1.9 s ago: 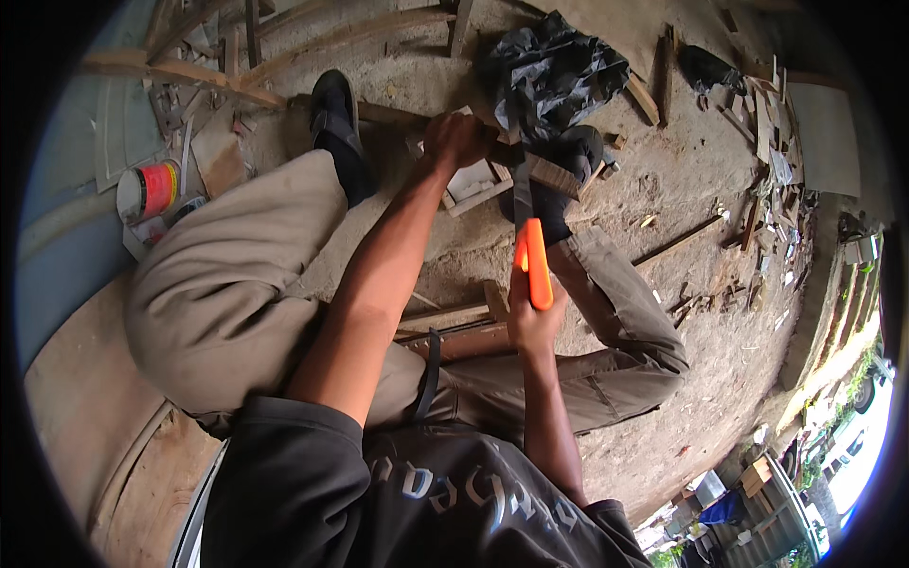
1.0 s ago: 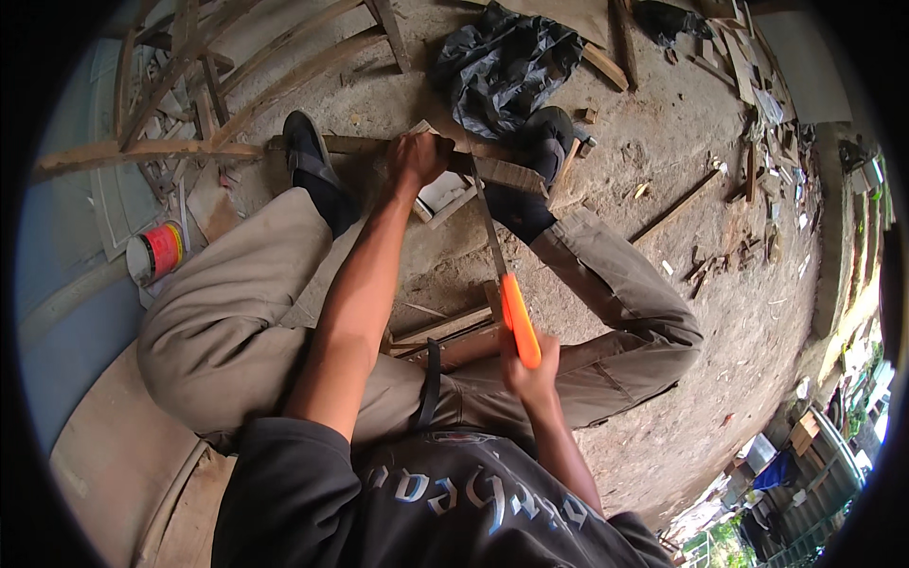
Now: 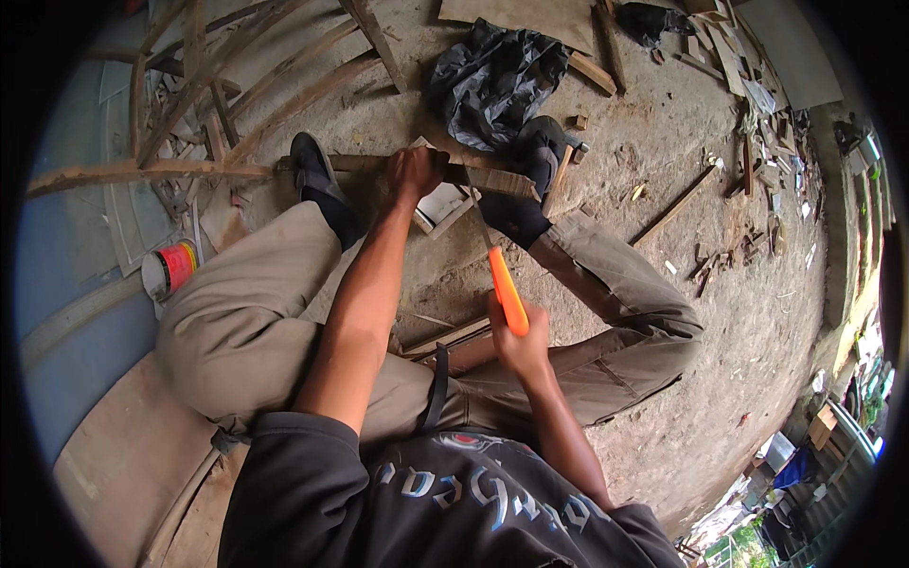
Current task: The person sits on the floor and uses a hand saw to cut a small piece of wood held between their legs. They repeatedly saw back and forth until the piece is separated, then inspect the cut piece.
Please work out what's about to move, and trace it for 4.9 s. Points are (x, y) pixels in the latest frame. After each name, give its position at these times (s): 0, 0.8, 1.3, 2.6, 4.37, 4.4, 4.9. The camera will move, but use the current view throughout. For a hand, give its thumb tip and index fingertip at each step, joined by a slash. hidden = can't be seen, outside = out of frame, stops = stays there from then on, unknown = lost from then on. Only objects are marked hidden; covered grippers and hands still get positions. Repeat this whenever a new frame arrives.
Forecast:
hand saw with orange handle: (489, 239) (475, 223) (452, 233) (476, 224) (501, 279) (491, 251) (485, 246)
long wooden stick: (381, 165) (391, 170) (374, 194) (391, 182) (383, 183) stops
left hand: (443, 153)/(431, 160) (454, 182)/(448, 180) (432, 188)/(427, 190) (452, 166)/(442, 171) (437, 166)/(431, 172) stops
right hand: (494, 309)/(496, 314) (465, 280)/(472, 299) (451, 285)/(461, 296) (484, 286)/(494, 298) (508, 345)/(511, 355) (503, 319)/(506, 333) (492, 310)/(497, 320)

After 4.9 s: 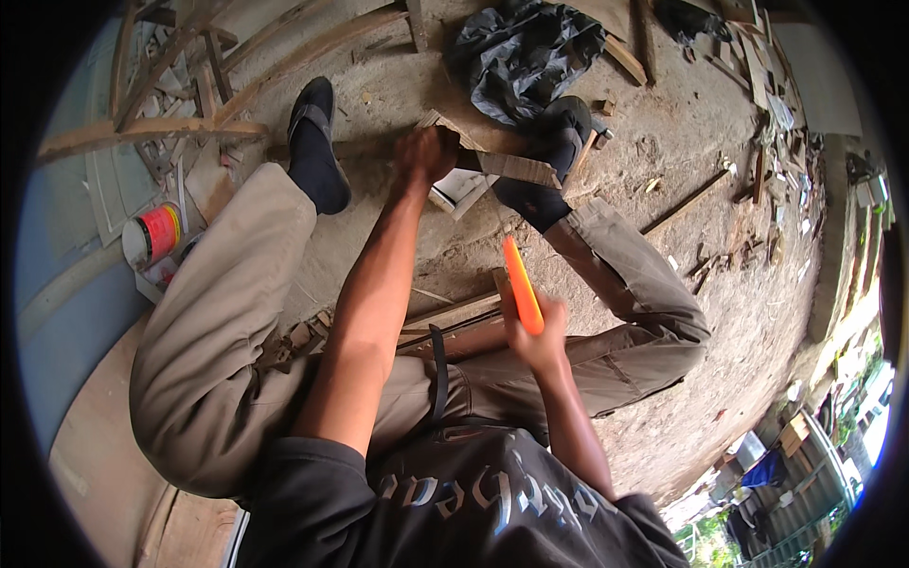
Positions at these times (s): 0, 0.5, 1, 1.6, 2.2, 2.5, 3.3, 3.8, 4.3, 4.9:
hand saw with orange handle: (504, 230) (504, 192) (521, 200) (617, 271) (694, 216) (689, 218) (686, 232) (632, 236) (647, 248) (557, 174)
long wooden stick: (386, 151) (382, 148) (383, 146) (383, 148) (386, 146) (388, 149) (400, 139) (413, 123) (424, 113) (426, 102)
left hand: (452, 137)/(443, 145) (449, 133)/(438, 144) (445, 132)/(433, 141) (450, 128)/(439, 135) (443, 155)/(441, 117) (453, 156)/(443, 125) (457, 158)/(456, 133) (460, 125)/(448, 96) (459, 108)/(438, 92) (445, 68)/(447, 103)
right hand: (508, 299)/(511, 309) (495, 274)/(498, 281) (504, 271)/(511, 288) (555, 305)/(558, 307) (607, 202)/(616, 196) (602, 198)/(609, 190) (587, 193)/(590, 186) (535, 224)/(537, 212) (535, 218)/(539, 212) (454, 212)/(460, 203)

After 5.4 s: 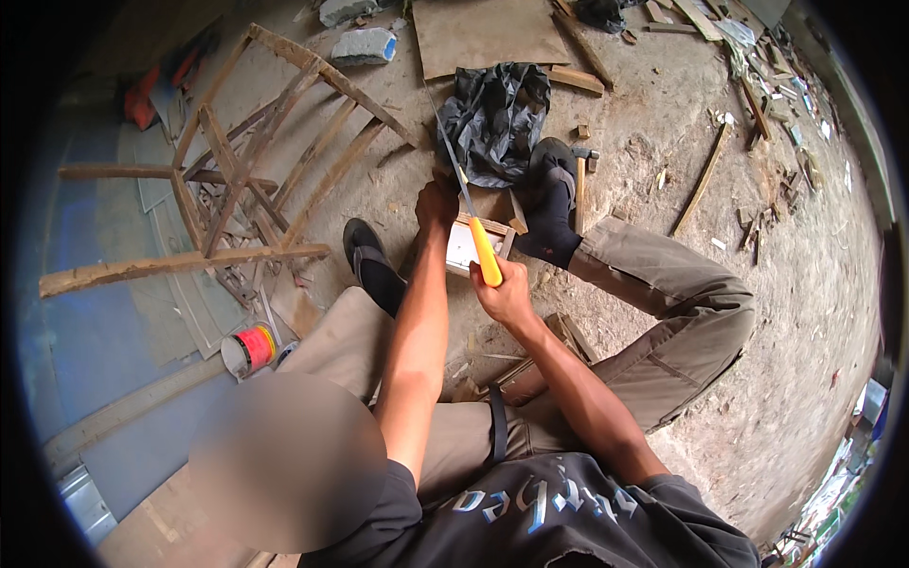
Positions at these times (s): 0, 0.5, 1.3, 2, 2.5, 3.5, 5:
hand saw with orange handle: (469, 203) (479, 230) (620, 138) (625, 156) stops
long wooden stick: (438, 207) (441, 205) (441, 208) (406, 203) (350, 192) (342, 257) (356, 235)
hammer with wooden handle: (581, 185) (581, 185) (581, 185) (578, 178) (592, 172) (426, 216) (334, 315)
left hand: (449, 173)/(439, 180) (433, 176)/(439, 196) (457, 198)/(436, 187) (427, 184)/(400, 162) (353, 157)/(348, 170) (339, 219)/(336, 245) (355, 205)/(335, 198)
right hand: (474, 274)/(477, 268) (479, 290)/(483, 286) (617, 188)/(621, 183) (573, 200)/(574, 199) (583, 185)/(589, 186) (461, 236)/(461, 241) (400, 333)/(422, 308)

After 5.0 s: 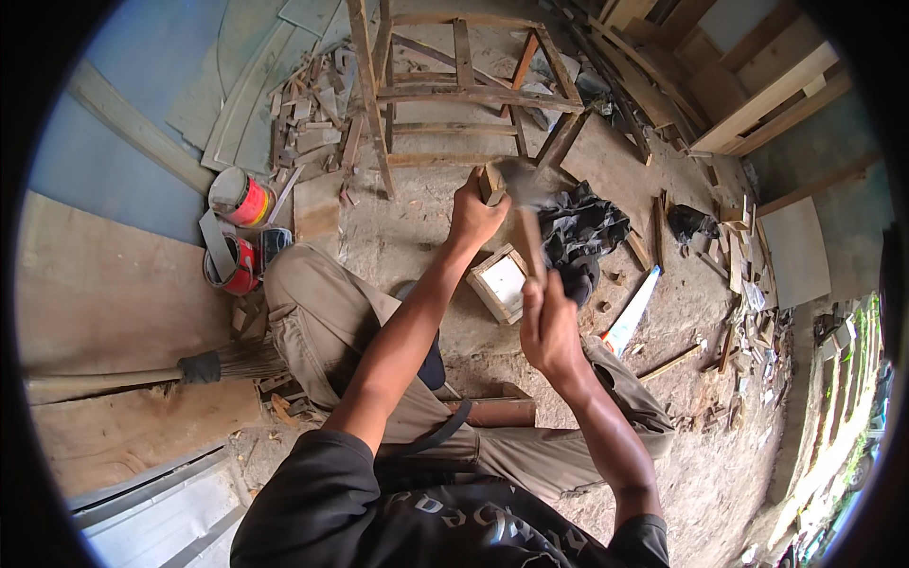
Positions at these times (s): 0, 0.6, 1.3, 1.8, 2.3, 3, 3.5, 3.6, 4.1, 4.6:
long wooden stick: (483, 210) (477, 198) (476, 217) (470, 205) (476, 204) (469, 209) (461, 204) (465, 204) (490, 208) (499, 213)
hammer with wooden handle: (531, 239) (511, 252) (566, 240) (542, 255) (517, 260) (599, 231) (550, 261) (632, 232) (554, 268) (514, 304)
left hand: (506, 194)/(496, 177) (498, 190)/(490, 177) (504, 212)/(490, 213) (497, 192)/(484, 195) (503, 194)/(498, 187) (491, 197)/(479, 202) (481, 190)/(470, 195) (486, 193)/(473, 198) (511, 203)/(502, 207) (519, 204)/(518, 197)
right hand: (529, 289)/(538, 289) (516, 298)/(527, 303) (563, 296)/(551, 311) (540, 303)/(545, 314) (520, 308)/(521, 322) (595, 297)/(561, 311) (554, 306)/(522, 325) (620, 305)/(568, 302) (549, 322)/(529, 335) (515, 340)/(503, 356)

